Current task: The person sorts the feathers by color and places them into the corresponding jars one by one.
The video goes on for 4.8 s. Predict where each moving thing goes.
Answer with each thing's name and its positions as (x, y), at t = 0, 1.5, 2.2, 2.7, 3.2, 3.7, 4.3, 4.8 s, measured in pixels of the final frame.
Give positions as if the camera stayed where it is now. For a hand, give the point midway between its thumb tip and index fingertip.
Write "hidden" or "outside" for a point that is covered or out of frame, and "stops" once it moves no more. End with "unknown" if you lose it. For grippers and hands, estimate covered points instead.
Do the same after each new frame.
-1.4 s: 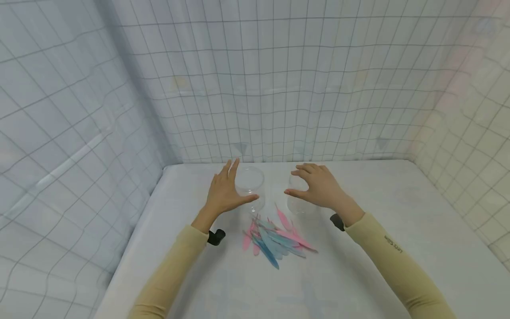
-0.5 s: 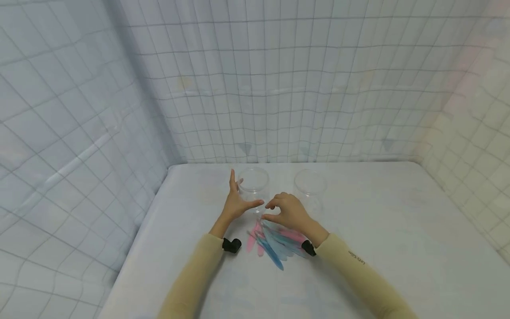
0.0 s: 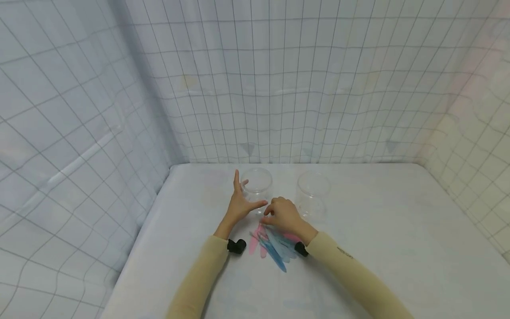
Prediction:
light blue feather: hidden (269, 181) (259, 182) (261, 189) stops
light blue feather: hidden hidden hidden hidden hidden hidden (278, 237) (286, 213)
right hand: (254, 220) (267, 167) (257, 165) (268, 183) (259, 213) (256, 224) (259, 222) (264, 200)

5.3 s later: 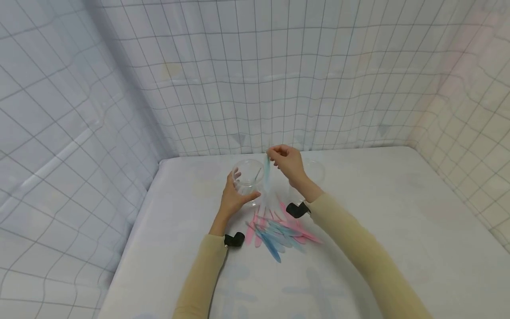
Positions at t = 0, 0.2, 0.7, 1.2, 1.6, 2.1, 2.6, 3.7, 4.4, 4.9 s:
light blue feather: (266, 174) (259, 167) (256, 172) (253, 182) (253, 182) (253, 182) (253, 182) (253, 182) hidden hidden
light blue feather: hidden hidden hidden hidden hidden hidden (276, 226) (268, 165) (255, 170) (254, 181)
right hand: (259, 152) (255, 148) (251, 155) (256, 183) (255, 213) (255, 219) (255, 213) (267, 147) (252, 152) (251, 181)

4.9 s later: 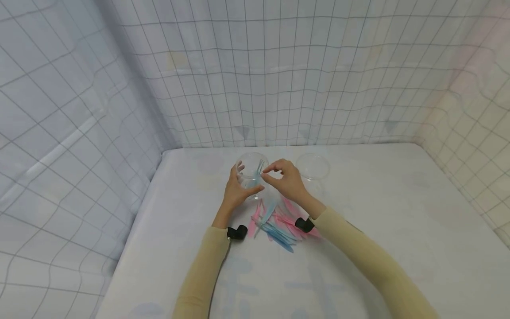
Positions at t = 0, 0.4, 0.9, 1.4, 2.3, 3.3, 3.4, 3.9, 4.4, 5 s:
light blue feather: hidden hidden (280, 232) (281, 230) (262, 159) (257, 174) (257, 174) hidden hidden hidden
light blue feather: (268, 214) (268, 214) (268, 214) (268, 214) (268, 214) (268, 214) (268, 214) (268, 214) (271, 198) (273, 185)
right hand: (254, 175) (253, 213) (263, 226) (262, 221) (260, 143) (256, 182) (255, 192) (251, 227) (248, 230) (252, 185)

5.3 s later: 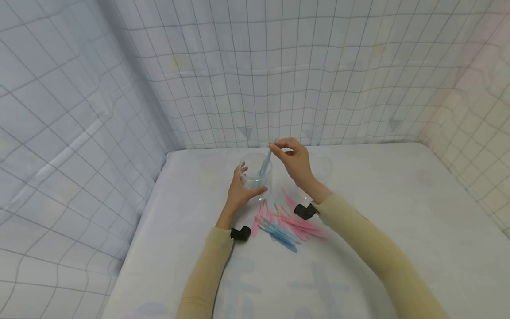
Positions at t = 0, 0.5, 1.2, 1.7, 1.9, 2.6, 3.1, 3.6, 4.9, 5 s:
light blue feather: (265, 163) (259, 166) (260, 175) hidden hidden hidden hidden hidden hidden hidden
blue feather: hidden hidden (278, 229) (277, 230) (277, 231) (283, 230) (277, 178) (263, 155) (258, 178) hidden
right hand: (264, 148) (254, 147) (255, 197) (261, 223) (261, 223) (262, 216) (270, 163) (261, 142) (261, 223) (261, 224)

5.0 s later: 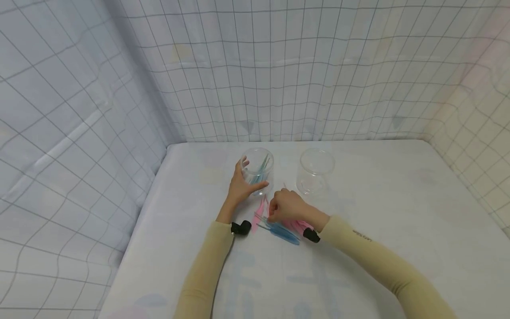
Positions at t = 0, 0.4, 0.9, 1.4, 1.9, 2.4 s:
blue feather: (277, 227) (278, 228) (279, 226) (284, 190) (269, 156) (262, 170)
right hand: (263, 220) (264, 223) (265, 216) (270, 176) (268, 139) (262, 156)

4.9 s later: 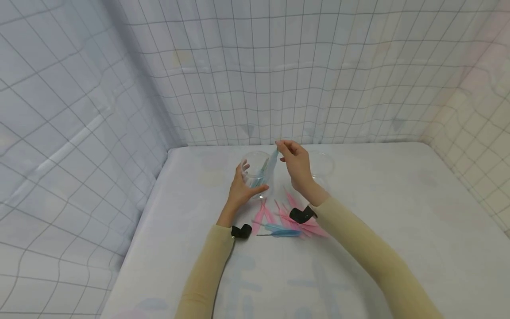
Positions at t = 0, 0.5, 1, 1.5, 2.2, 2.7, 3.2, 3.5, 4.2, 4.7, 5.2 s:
blue feather: (270, 165) (261, 165) (261, 175) hidden hidden hidden hidden hidden hidden hidden hidden
blue feather: (274, 228) (274, 228) (274, 228) (274, 228) hidden hidden (280, 213) (277, 182) (266, 156) (262, 176) (262, 176)
right hand: (269, 143) (259, 144) (264, 155) (252, 207) (254, 225) (256, 222) (256, 201) (265, 165) (264, 138) (267, 155) (257, 217)

